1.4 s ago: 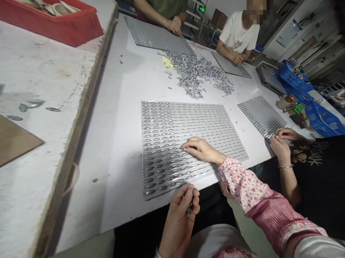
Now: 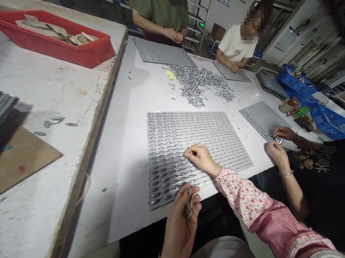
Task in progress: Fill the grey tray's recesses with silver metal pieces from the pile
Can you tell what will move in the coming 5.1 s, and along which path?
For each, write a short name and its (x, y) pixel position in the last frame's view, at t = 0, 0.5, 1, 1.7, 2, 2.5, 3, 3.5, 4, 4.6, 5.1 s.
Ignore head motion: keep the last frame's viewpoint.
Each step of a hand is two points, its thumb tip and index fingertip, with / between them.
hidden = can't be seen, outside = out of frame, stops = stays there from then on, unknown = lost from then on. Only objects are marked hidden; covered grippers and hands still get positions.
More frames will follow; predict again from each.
handful of silver metal pieces: (188, 207) (186, 206) (186, 203) (186, 202) (186, 195) (186, 203) (188, 206) (190, 209) (184, 201) (185, 199) (183, 197)
left hand: (189, 193)/(188, 185) (189, 186)/(185, 185) (187, 189)/(186, 183) (183, 188)/(186, 178) (181, 181)/(184, 172) (184, 188)/(187, 179) (188, 187)/(189, 184) (192, 190)/(190, 185) (186, 179)/(184, 182) (185, 188)/(186, 176) (184, 181)/(182, 180)
right hand: (184, 154)/(186, 157) (185, 168)/(186, 167) (185, 152)/(183, 153) (186, 154)/(187, 156) (186, 187)/(184, 182) (187, 148)/(188, 149) (187, 146)/(187, 145) (182, 147)/(184, 149) (188, 185)/(185, 182) (181, 143)/(185, 147) (182, 159)/(181, 158)

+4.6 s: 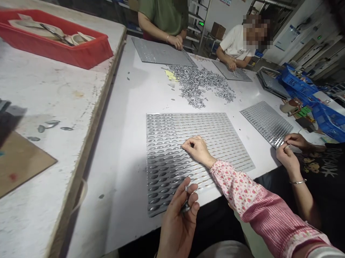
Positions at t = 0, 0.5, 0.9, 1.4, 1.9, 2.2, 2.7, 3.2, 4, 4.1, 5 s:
handful of silver metal pieces: (186, 205) (184, 203) (185, 193) (186, 202) (193, 212) (202, 228) (203, 235) (205, 232) (202, 226) stops
left hand: (186, 193)/(186, 181) (184, 186)/(183, 185) (183, 189)/(183, 176) (186, 191)/(185, 183) (194, 196)/(192, 193) (205, 209)/(207, 201) (208, 217)/(206, 209) (209, 213)/(206, 208) (203, 213)/(203, 205) (202, 215)/(202, 205) (202, 202)/(200, 202)
right hand: (182, 145)/(185, 149) (182, 163)/(181, 162) (183, 143)/(185, 146) (180, 142)/(185, 146) (194, 191)/(191, 185) (210, 189)/(207, 189) (201, 186)/(203, 188) (200, 185)/(202, 186) (202, 181)/(197, 181) (200, 182)/(199, 182) (204, 207)/(204, 203)

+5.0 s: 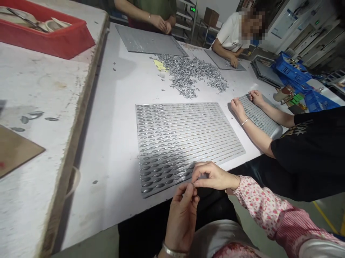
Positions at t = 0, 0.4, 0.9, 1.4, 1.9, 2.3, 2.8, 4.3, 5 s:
right hand: (193, 187)/(194, 185) (191, 163)/(193, 164) (189, 163)/(192, 164) (188, 191)/(186, 190) (189, 158)/(190, 158) (190, 157)/(192, 160) (186, 195)/(187, 194) (186, 156)/(187, 156) (186, 155)/(187, 156)

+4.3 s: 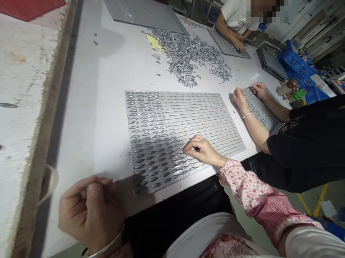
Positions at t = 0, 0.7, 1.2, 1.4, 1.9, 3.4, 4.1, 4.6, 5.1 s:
right hand: (185, 152)/(186, 152) (184, 150)/(186, 152) (182, 152)/(185, 152) (182, 160)/(186, 158) (184, 156)/(186, 156) (187, 168)/(189, 168) (186, 163)/(186, 163) stops

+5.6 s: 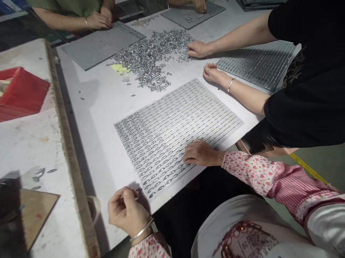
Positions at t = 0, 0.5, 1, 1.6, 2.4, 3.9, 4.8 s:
handful of silver metal pieces: hidden hidden hidden hidden hidden (143, 75) (164, 65)
right hand: (183, 163)/(186, 162) (181, 158)/(184, 159) (181, 153)/(183, 155) (179, 157)/(181, 157) (178, 151)/(179, 155) (140, 72)/(143, 73) (165, 56)/(160, 59)

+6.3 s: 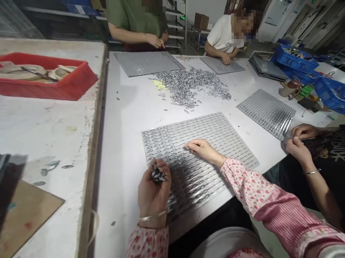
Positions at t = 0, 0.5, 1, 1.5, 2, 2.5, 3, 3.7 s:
handful of silver metal pieces: (158, 174) (149, 173) (157, 172) (160, 172) (165, 173) stops
left hand: (154, 167)/(152, 162) (147, 166)/(145, 159) (157, 163)/(155, 160) (156, 163)/(154, 159) (166, 160)/(166, 158) (167, 161)/(171, 156) (167, 163)/(166, 158) (165, 163)/(167, 155)
right hand: (187, 147)/(185, 148) (185, 155)/(185, 152) (191, 152)/(190, 153) (179, 150)/(182, 150) (176, 151)/(178, 152) (180, 149)/(182, 148) (181, 147)/(182, 147) (177, 142)/(177, 141)

